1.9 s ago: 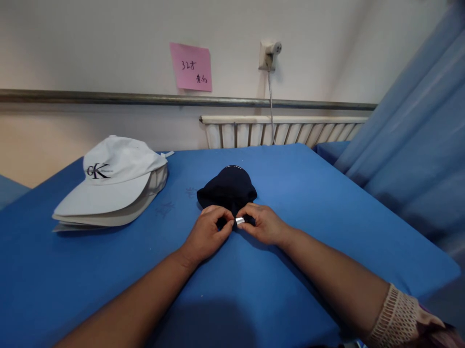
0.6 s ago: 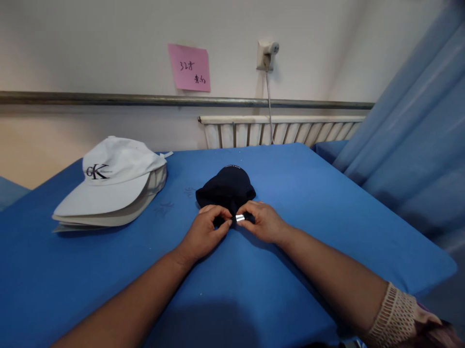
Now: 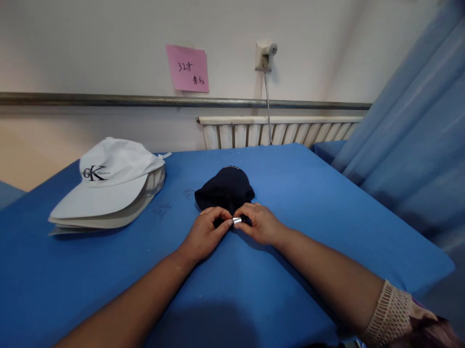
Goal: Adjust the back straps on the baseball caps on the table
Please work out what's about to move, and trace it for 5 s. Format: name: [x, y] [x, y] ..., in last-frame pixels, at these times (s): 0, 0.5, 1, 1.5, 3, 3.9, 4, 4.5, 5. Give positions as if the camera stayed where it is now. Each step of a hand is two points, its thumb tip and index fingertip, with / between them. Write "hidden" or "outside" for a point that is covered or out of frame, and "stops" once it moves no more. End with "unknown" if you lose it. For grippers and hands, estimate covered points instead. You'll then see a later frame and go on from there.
right hand: [235, 225]/[235, 221] [250, 203]/[249, 202] [241, 215]/[239, 213] [245, 217]/[242, 217] [245, 215]/[243, 211] [241, 220]/[242, 221] stops

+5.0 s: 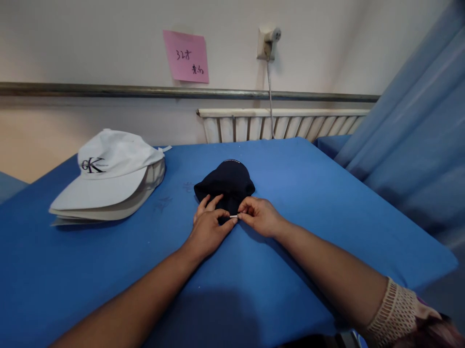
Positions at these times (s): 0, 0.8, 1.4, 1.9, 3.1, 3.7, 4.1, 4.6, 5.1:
dark navy baseball cap: [227, 184] [227, 184] [227, 183] [227, 184] [224, 182] [225, 182] [223, 180] [225, 182] [224, 175]
left hand: [235, 220]/[232, 219] [233, 217]/[230, 220] [231, 214]/[227, 220] [232, 215]/[227, 220] [226, 207]/[222, 212] [225, 205]/[225, 206] [222, 206]/[221, 208] [223, 207]/[223, 209] [221, 194]/[218, 191]
right hand: [240, 217]/[239, 215] [246, 217]/[241, 216] [244, 212]/[239, 212] [244, 211]/[240, 210] [240, 211]/[242, 205] [243, 203]/[245, 206] [243, 206]/[243, 192] [240, 207]/[237, 199] [240, 194]/[236, 192]

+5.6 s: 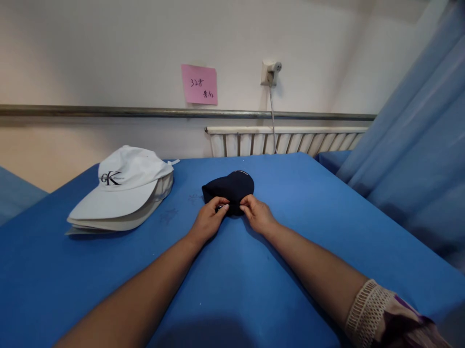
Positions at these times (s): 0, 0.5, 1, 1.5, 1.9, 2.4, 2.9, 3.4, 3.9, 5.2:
left hand: [228, 206]/[230, 203] [232, 218]/[239, 207] [232, 216]/[237, 207] [233, 219]/[233, 204] [234, 217]/[236, 213] [233, 216]/[235, 215] [234, 218]/[234, 217] [234, 218]/[235, 218] [229, 217]/[230, 212] [230, 219]/[232, 221]
right hand: [243, 207]/[241, 204] [244, 206]/[244, 208] [240, 218]/[241, 209] [242, 216]/[238, 209] [241, 214]/[239, 215] [241, 215]/[239, 218] [238, 220]/[238, 218] [239, 219]/[240, 215] [244, 222]/[242, 220] [249, 221]/[241, 219]

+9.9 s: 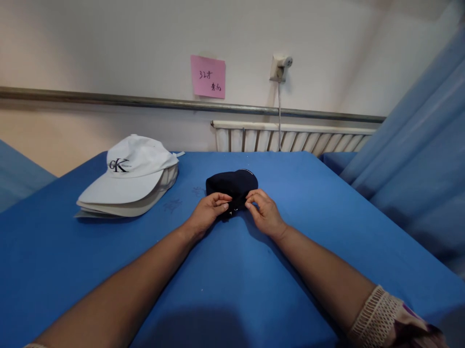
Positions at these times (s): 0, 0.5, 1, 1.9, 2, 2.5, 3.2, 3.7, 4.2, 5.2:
left hand: [231, 206]/[230, 200] [228, 204]/[229, 199] [236, 211]/[235, 209] [232, 209]/[227, 213] [230, 208]/[227, 212] [233, 214]/[234, 213] [236, 212]/[231, 218] [235, 208]/[233, 211] [234, 212]/[231, 212] [231, 215]/[236, 218]
right hand: [249, 204]/[246, 207] [246, 208]/[242, 204] [248, 208]/[242, 205] [246, 210]/[242, 208] [245, 211]/[241, 209] [250, 206]/[243, 203] [248, 207]/[244, 201] [248, 213]/[244, 207] [241, 213]/[240, 210] [244, 211]/[242, 208]

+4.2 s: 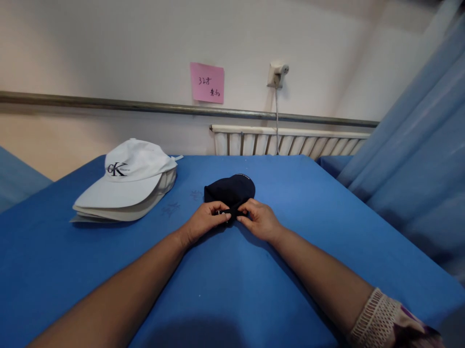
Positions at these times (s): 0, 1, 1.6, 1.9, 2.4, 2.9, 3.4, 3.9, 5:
dark navy baseball cap: [230, 193] [231, 193] [235, 194] [234, 194] [231, 192] [229, 194] [229, 199] [233, 199] [229, 205]
left hand: [233, 216]/[230, 216] [230, 219]/[235, 222] [233, 225]/[228, 225] [230, 225]/[228, 226] [218, 205]/[211, 214] [222, 212]/[216, 221] [213, 229]/[218, 230] [223, 226]/[223, 216] [210, 221]/[208, 223]
right hand: [240, 217]/[239, 214] [243, 215]/[241, 211] [252, 212]/[243, 203] [251, 213]/[246, 207] [244, 216]/[245, 209] [236, 221]/[234, 213] [242, 213]/[240, 206] [243, 212]/[244, 213] [242, 224]/[243, 225]

